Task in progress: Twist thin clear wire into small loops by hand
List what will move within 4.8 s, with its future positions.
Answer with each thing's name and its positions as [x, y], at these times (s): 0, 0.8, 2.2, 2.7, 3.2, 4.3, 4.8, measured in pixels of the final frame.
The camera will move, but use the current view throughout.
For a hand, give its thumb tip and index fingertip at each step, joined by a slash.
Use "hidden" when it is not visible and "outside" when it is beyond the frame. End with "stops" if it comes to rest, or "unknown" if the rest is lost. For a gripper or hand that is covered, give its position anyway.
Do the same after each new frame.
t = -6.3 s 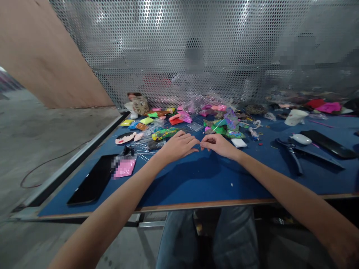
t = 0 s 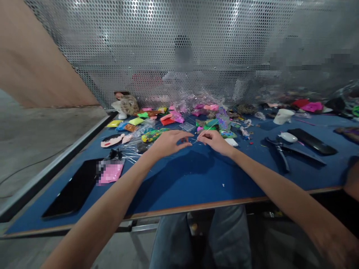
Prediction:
left hand: [191, 145]/[193, 138] [193, 150]/[191, 146] [193, 149]/[196, 145] [193, 149]/[194, 146] [193, 143]/[191, 143] [193, 144]/[193, 143] [192, 145]/[194, 141]

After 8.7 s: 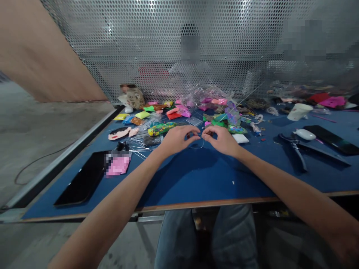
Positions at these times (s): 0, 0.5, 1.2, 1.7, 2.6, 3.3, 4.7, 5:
left hand: [199, 137]/[200, 135] [198, 137]/[203, 135] [197, 138]/[202, 139] [200, 134]/[200, 128] [194, 125]/[195, 125] [203, 136]/[203, 139] [198, 132]/[199, 133] [198, 133]/[198, 139]
right hand: [203, 136]/[202, 139] [203, 137]/[205, 142] [203, 137]/[202, 140] [203, 134]/[202, 137] [207, 127]/[207, 130] [205, 131]/[204, 134] [202, 136]/[202, 137] [202, 136]/[202, 137]

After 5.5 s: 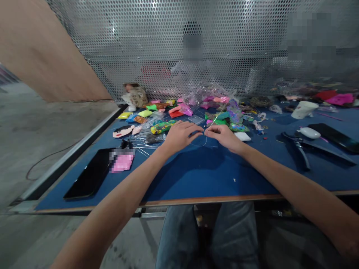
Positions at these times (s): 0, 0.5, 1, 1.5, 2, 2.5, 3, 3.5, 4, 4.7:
left hand: [202, 134]/[203, 131] [203, 135]/[205, 132] [202, 134]/[202, 133] [203, 134]/[203, 134] [200, 134]/[201, 134] [200, 137]/[199, 137] [202, 137]/[201, 142] [203, 139]/[202, 144] [203, 138]/[202, 143] [203, 133]/[200, 140]

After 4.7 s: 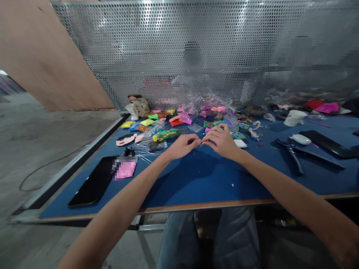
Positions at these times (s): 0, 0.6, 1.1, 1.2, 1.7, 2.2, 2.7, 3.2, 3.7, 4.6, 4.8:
thin clear wire: [201, 143] [200, 143] [201, 141] [200, 141] [201, 138] [204, 139] [193, 132] [192, 130] [203, 130] [201, 144] [201, 156]
left hand: [202, 141]/[199, 147] [201, 141]/[199, 149] [198, 139]/[194, 148] [198, 139]/[194, 147] [199, 136]/[197, 138] [203, 142]/[202, 137] [189, 131]/[191, 128] [190, 130]/[192, 127] [199, 136]/[195, 123] [201, 142]/[200, 146] [200, 150]/[202, 151]
right hand: [203, 142]/[203, 143] [202, 144]/[202, 145] [201, 142]/[203, 143] [201, 142]/[203, 142] [202, 140]/[203, 142] [206, 134]/[205, 140] [230, 116]/[230, 112] [209, 132]/[205, 123] [210, 131]/[204, 131] [204, 140]/[201, 141] [204, 142]/[202, 144]

